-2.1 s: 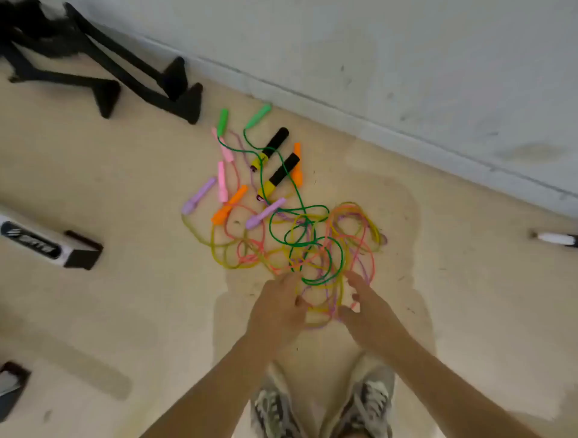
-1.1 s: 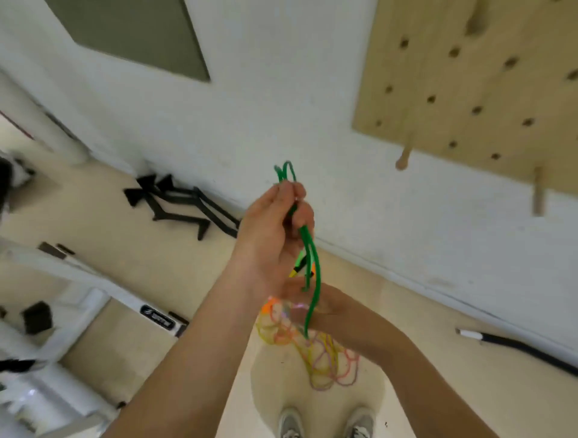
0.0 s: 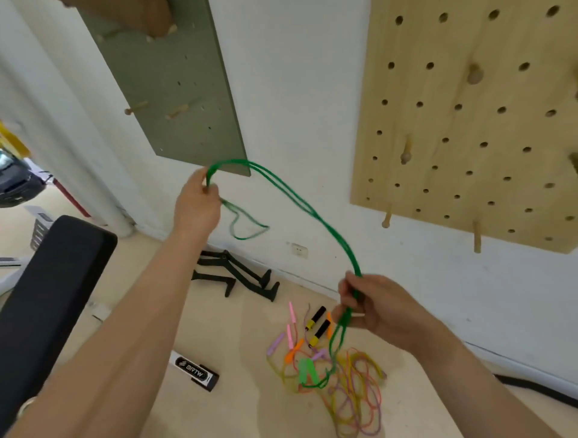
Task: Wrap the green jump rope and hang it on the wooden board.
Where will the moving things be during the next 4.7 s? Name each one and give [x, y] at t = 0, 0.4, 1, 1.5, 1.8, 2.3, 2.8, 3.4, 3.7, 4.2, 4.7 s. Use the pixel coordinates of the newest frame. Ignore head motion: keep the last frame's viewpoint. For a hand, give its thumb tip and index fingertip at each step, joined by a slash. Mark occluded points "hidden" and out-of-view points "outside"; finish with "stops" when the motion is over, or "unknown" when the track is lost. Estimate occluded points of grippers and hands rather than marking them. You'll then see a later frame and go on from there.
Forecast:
green jump rope: [321, 219] [354, 324] [398, 306] [348, 382] [370, 383] outside outside outside outside hidden outside
left hand: [215, 184]/[213, 174] [352, 351]/[365, 369] [325, 197]/[348, 209] [330, 311]/[338, 315] [343, 289]/[343, 289] outside/[410, 417] outside outside outside outside outside
right hand: [345, 274]/[340, 295] [368, 212]/[348, 217] [384, 315]/[376, 331] [377, 251]/[361, 280] [327, 355]/[313, 327] outside/[410, 425] outside outside outside outside outside

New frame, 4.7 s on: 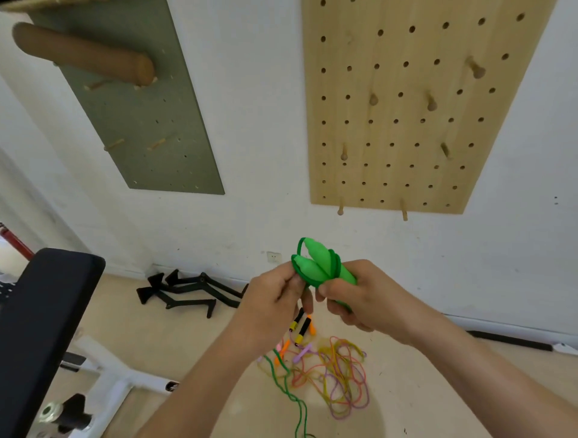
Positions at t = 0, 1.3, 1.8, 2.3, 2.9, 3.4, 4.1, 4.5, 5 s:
green jump rope: [321, 266] [322, 250] [327, 265] [326, 292] [324, 268] [329, 251] [319, 290] [322, 242] [311, 262]
left hand: [301, 273]/[319, 290] [311, 254]/[317, 278] [281, 319]/[297, 322] [325, 284]/[330, 283] [320, 267]/[326, 272] [339, 289]/[341, 293] [322, 253]/[329, 259] [324, 269]/[342, 274] [300, 313]/[316, 293]
right hand: [321, 288]/[327, 304] [323, 274]/[334, 285] [334, 290]/[351, 288] [319, 311]/[354, 306] [345, 212]/[344, 254] [367, 215]/[356, 249] [318, 222]/[339, 263] [363, 203]/[346, 238] [332, 221]/[337, 243]

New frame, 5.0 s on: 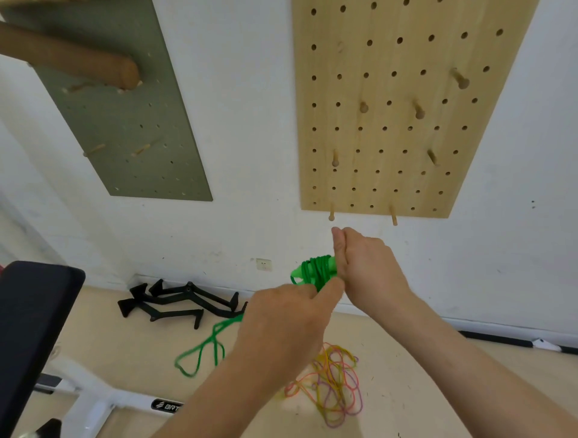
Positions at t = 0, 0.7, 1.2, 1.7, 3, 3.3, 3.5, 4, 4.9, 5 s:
green jump rope: [316, 272] [321, 311] [329, 260] [338, 288] [335, 275] [341, 291] [334, 316] [335, 302] [349, 300] [349, 305]
left hand: [306, 326]/[323, 305] [328, 269]/[327, 279] [352, 300]/[357, 312] [340, 286]/[323, 282] [359, 306]/[356, 328] [340, 305]/[320, 320] [341, 284]/[328, 297] [333, 281]/[344, 289] [331, 298]/[340, 273] [333, 292]/[351, 280]
right hand: [336, 229]/[341, 252] [324, 237]/[338, 281] [364, 221]/[365, 246] [333, 244]/[347, 261] [360, 239]/[367, 254] [347, 258]/[361, 269] [338, 274]/[351, 282] [347, 247]/[353, 275] [344, 253]/[361, 266] [343, 249]/[362, 267]

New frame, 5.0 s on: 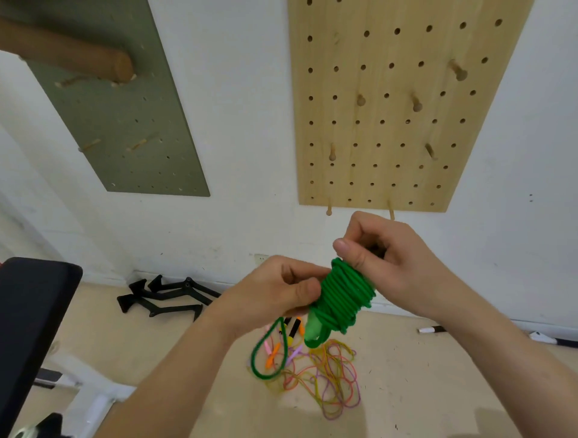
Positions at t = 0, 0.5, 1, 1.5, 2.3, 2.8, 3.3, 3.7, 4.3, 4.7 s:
green jump rope: [340, 298] [333, 313] [323, 301] [326, 296] [318, 277] [354, 288] [350, 303] [350, 307] [331, 307] [338, 302]
left hand: [325, 286]/[344, 274] [343, 328]/[339, 290] [321, 312]/[315, 287] [312, 283]/[311, 275] [312, 284]/[317, 263] [343, 308]/[338, 266] [331, 323]/[335, 294] [314, 283]/[312, 283] [304, 283]/[317, 281] [317, 287]/[326, 264]
right hand: [334, 242]/[353, 260] [317, 302]/[311, 316] [318, 319]/[296, 290] [312, 323]/[311, 284] [321, 268]/[307, 258] [351, 258]/[334, 274] [344, 263]/[322, 284] [345, 283]/[322, 297] [324, 287]/[309, 299] [323, 277]/[319, 289]

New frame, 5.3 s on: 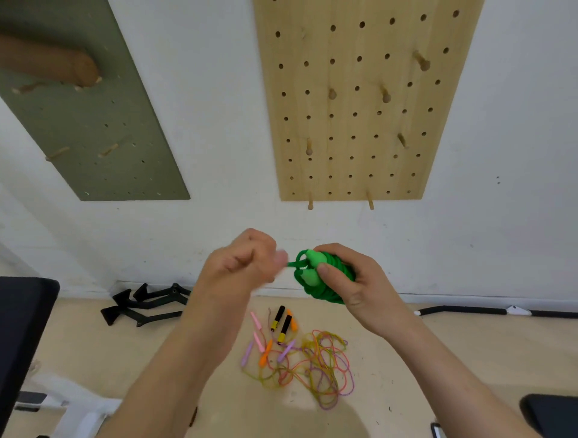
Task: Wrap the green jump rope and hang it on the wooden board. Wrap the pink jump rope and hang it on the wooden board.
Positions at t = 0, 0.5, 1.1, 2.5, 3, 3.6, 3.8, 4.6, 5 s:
green jump rope: [322, 276] [360, 279] [490, 192] outside outside outside outside hidden hidden
left hand: [289, 264]/[266, 281] [342, 213]/[359, 226] [468, 117]/[475, 128] outside outside outside [403, 66]/[416, 61] [290, 314]/[300, 307] [308, 368]/[304, 356]
right hand: [317, 267]/[307, 263] [357, 246]/[340, 241] [493, 125]/[487, 140] outside outside outside [427, 53]/[418, 58] [347, 304]/[339, 293] [325, 370]/[325, 362]

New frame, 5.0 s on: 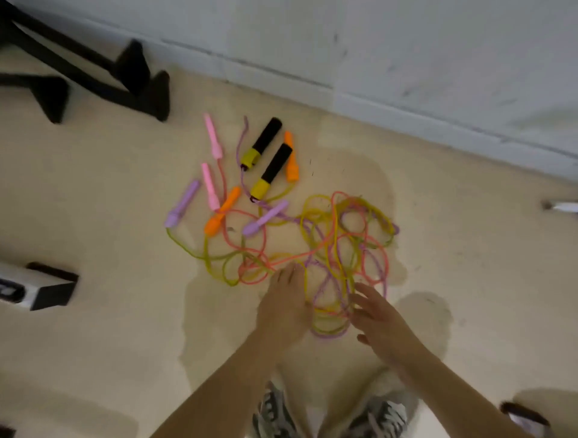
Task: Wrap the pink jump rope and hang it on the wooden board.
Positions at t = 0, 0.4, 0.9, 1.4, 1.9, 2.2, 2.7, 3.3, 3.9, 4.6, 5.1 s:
left hand: [303, 297]/[301, 262] [341, 276]/[345, 271] unknown
right hand: [348, 325]/[352, 293] [311, 321]/[337, 256] unknown

